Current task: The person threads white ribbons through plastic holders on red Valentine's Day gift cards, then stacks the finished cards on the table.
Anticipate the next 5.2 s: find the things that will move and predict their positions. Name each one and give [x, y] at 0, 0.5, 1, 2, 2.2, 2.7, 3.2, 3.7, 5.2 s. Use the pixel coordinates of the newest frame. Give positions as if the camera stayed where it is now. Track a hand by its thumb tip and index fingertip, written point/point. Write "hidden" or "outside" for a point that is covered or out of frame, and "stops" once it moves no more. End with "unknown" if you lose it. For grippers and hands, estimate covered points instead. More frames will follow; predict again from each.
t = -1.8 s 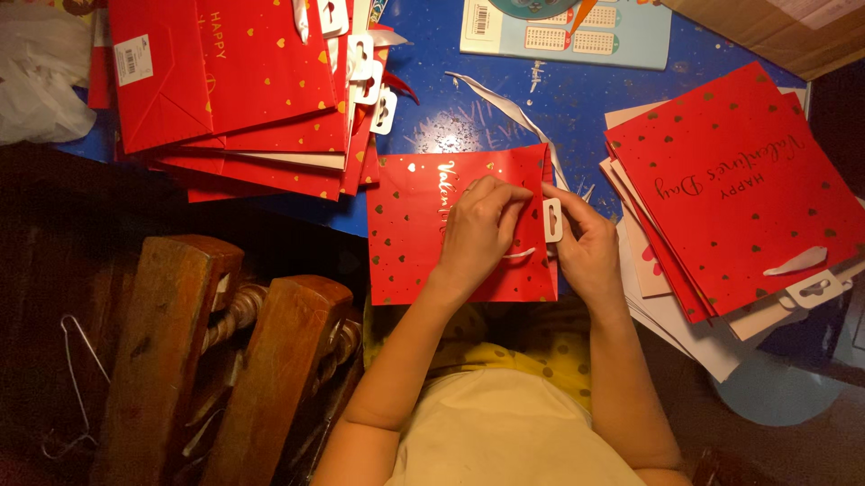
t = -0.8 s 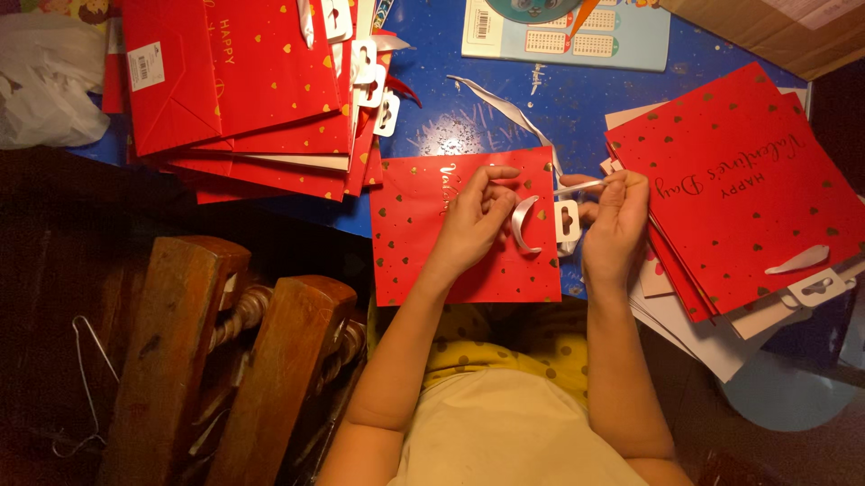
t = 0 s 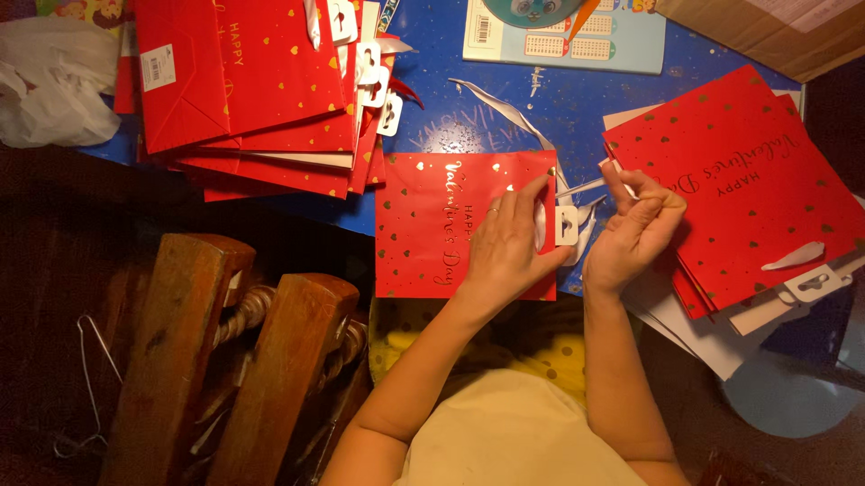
red Valentine's gift bag with white ribbon: [466, 224] [466, 223] [472, 232] [546, 294] [647, 222] [743, 225] [751, 221] [763, 231] [777, 235]
stack of red and white gift bags: [734, 196] [734, 196] [734, 196] [734, 196] [734, 196] [734, 196] [695, 211] [696, 219] [702, 221]
left hand: [570, 252]/[541, 177] [539, 239]/[535, 192] [511, 271]/[527, 211] [531, 377]/[529, 327] [510, 288]/[487, 244] [697, 306]/[735, 238] [771, 323]/[792, 262] [708, 371]/[817, 300] [745, 332]/[836, 294]
right hand: [657, 197]/[644, 197] [613, 297]/[569, 258] [532, 280]/[515, 266] [626, 300]/[628, 287] [747, 290]/[777, 301] [855, 323]/[832, 295] [843, 337]/outside outside [829, 384]/[830, 316]

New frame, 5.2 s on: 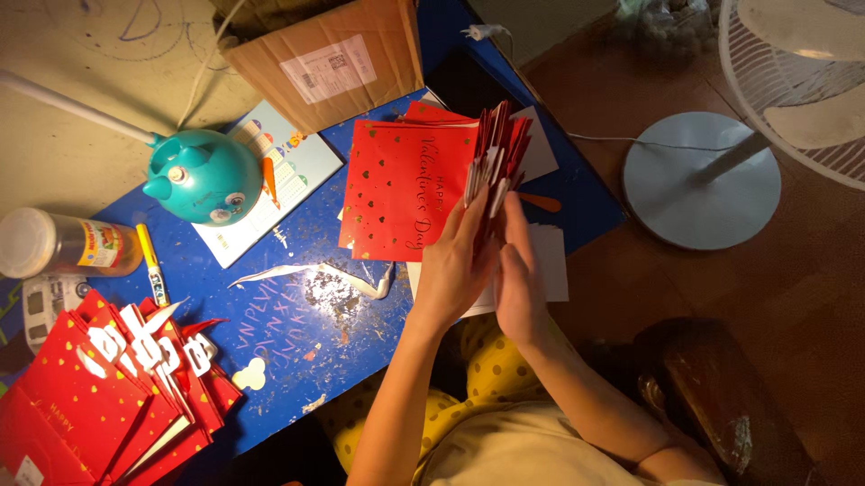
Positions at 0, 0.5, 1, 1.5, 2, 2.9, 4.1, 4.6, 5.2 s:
red Valentine's gift bag with white ribbon: [412, 192] [324, 206] hidden hidden hidden hidden hidden hidden hidden
stack of red and white gift bags: [446, 186] [368, 178] [259, 221] [235, 296] [219, 324] [228, 210] [266, 278] [267, 275] [271, 282]
white gift bag with red truck picture: hidden hidden hidden [296, 300] [283, 330] [282, 205] [297, 301] [264, 309] [262, 312]
left hand: [488, 247]/[483, 185] [405, 222]/[375, 183] [153, 350]/[66, 315] [149, 353]/[36, 346] [180, 379]/[81, 367] [115, 373]/outside [341, 280]/[293, 208] [361, 265]/[324, 196] [348, 263]/[353, 226]
right hand: [515, 249]/[509, 193] [407, 266]/[409, 186] [316, 249]/[295, 150] [262, 283]/[232, 182] [220, 314]/[125, 285] [286, 218]/[285, 194] [344, 324]/[368, 234] [370, 279]/[380, 202] [381, 294]/[379, 278]

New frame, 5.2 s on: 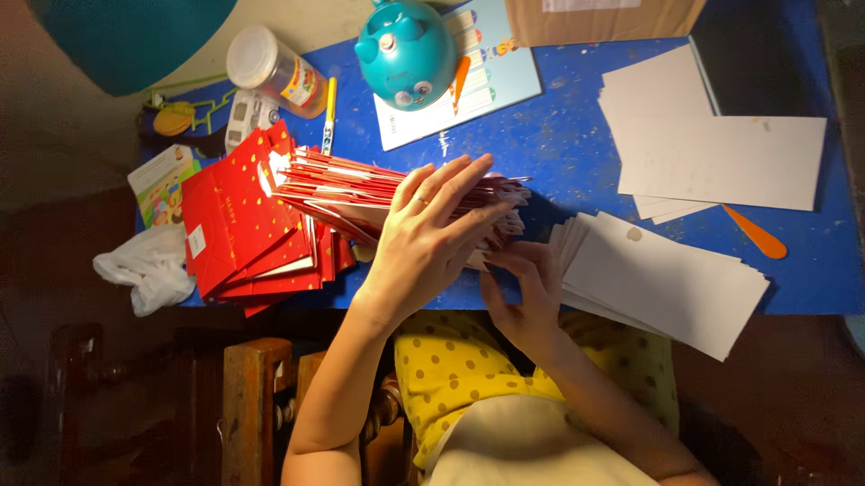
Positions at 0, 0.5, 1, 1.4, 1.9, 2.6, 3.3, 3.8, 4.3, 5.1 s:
stack of red and white gift bags: [399, 205] [395, 210] [394, 204] [436, 177] [473, 185] [478, 168] [469, 181] stops
white gift bag with red truck picture: [378, 225] [376, 230] [386, 229] [445, 197] [472, 180] [480, 164] [474, 172] stops
left hand: [481, 231]/[507, 198] [472, 245]/[502, 204] [495, 258]/[480, 194] [361, 269]/[337, 270] [382, 222]/[378, 201] [366, 201]/[315, 170] [427, 145]/[403, 112] [375, 229]/[358, 202] [376, 232]/[370, 200] [418, 224]/[408, 188]
right hand: [493, 271]/[501, 257] [478, 278]/[481, 264] [455, 237]/[485, 193] [510, 177]/[508, 153] [465, 121]/[474, 107] [469, 87]/[476, 74] [295, 16]/[304, 15] [282, 16]/[291, 8] [280, 25]/[301, 31] [433, 173]/[426, 125]

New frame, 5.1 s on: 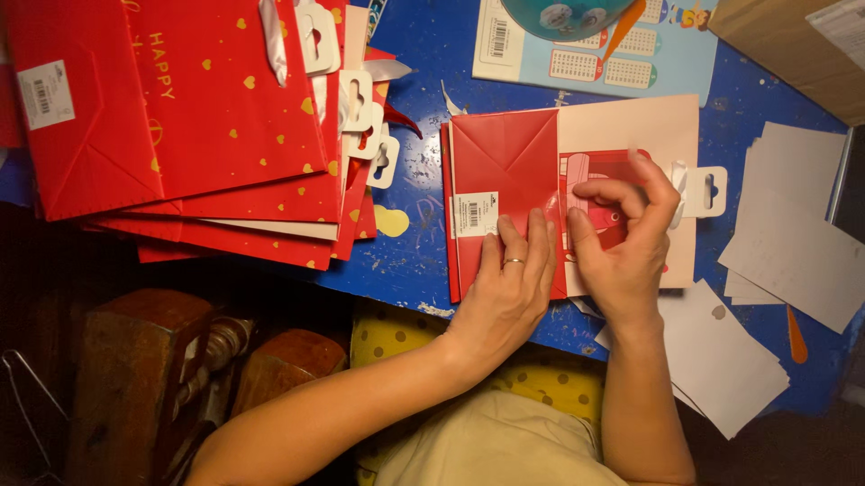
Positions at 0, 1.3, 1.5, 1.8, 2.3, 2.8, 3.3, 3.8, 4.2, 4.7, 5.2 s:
white gift bag with red truck picture: [573, 198] [577, 220] [576, 214] [687, 182] [814, 284] [837, 356] stops
red gift bag with gold hearts and white ribbon: hidden hidden hidden [577, 258] [577, 258] [577, 258] [791, 243] [818, 339] outside stops
white gift bag with red truck picture: hidden hidden hidden hidden hidden hidden [570, 301] [570, 301] [570, 301] [567, 283] [724, 228]
left hand: [533, 273]/[538, 220] [574, 353]/[589, 341] [587, 421]/[591, 425] [564, 354]/[572, 350] [556, 330]/[559, 309] [544, 317]/[558, 288] [578, 389]/[591, 378] [545, 313]/[557, 280] [527, 313]/[521, 295] [533, 326]/[525, 312] [585, 444]/[600, 425]
right hand: [575, 211]/[633, 163] [568, 322]/[588, 249] [585, 308]/[608, 250] [710, 309]/[826, 308] [775, 345]/[850, 350] [627, 332]/[683, 306] [734, 312]/[831, 301] [744, 344]/[819, 341] [551, 313]/[605, 260] [542, 320]/[577, 268] [677, 302]/[738, 271]

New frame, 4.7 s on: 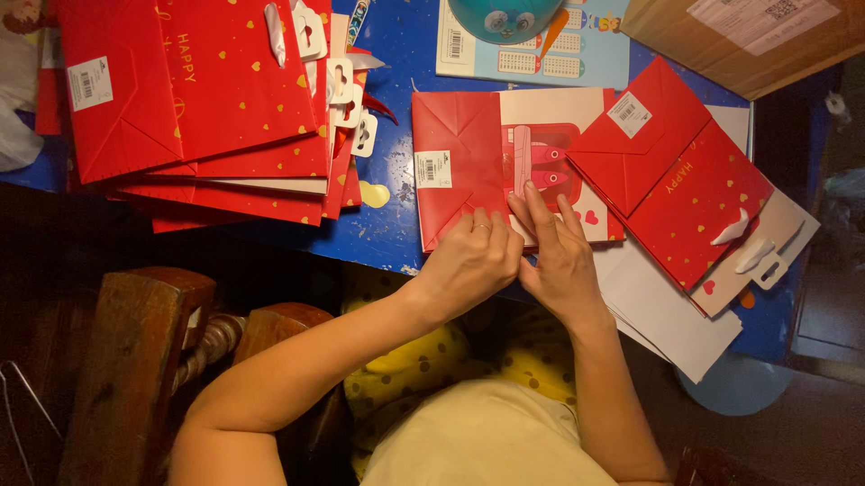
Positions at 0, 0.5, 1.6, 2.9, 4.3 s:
white gift bag with red truck picture: [514, 169] [628, 119] [690, 172] stops
left hand: [501, 246]/[493, 234] [547, 321]/[558, 301] [524, 222]/[511, 151] [487, 187]/[499, 164] [501, 223]/[505, 186]
right hand: [510, 246]/[529, 181] [609, 195]/[650, 162] [533, 210]/[566, 145] [517, 172]/[559, 124] [531, 158]/[543, 149]

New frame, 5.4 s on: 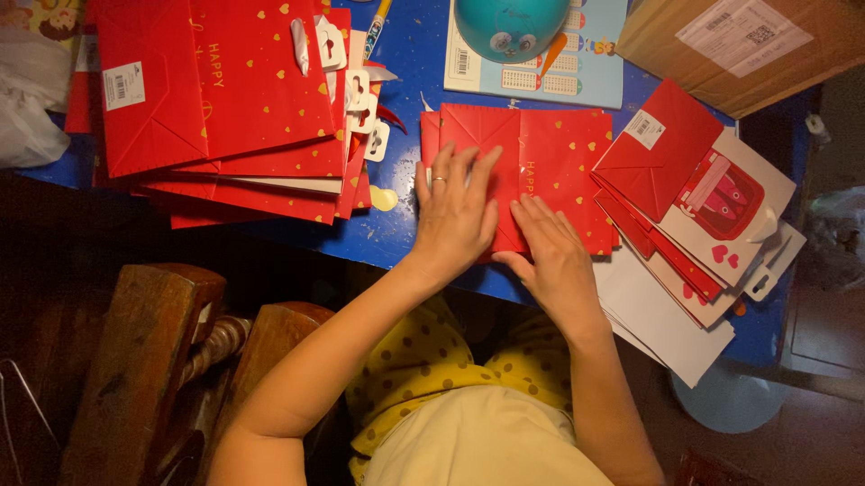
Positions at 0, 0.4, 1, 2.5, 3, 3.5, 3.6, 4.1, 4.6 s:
red gift bag with gold hearts and red ribbon: [527, 180] [538, 147] [796, 192] [681, 169] stops
left hand: [493, 203]/[493, 146] [559, 311]/[594, 312] [525, 255]/[536, 226] [467, 108]/[453, 62] [455, 96]/[442, 54] [463, 110]/[449, 82] [465, 111]/[454, 82] [482, 206]/[475, 160] [491, 241]/[477, 202]
right hand: [494, 254]/[514, 200] [559, 217]/[562, 187] [792, 274]/[768, 253] outside outside outside [431, 30]/[439, 19] [525, 183]/[525, 177] [487, 177]/[494, 175]

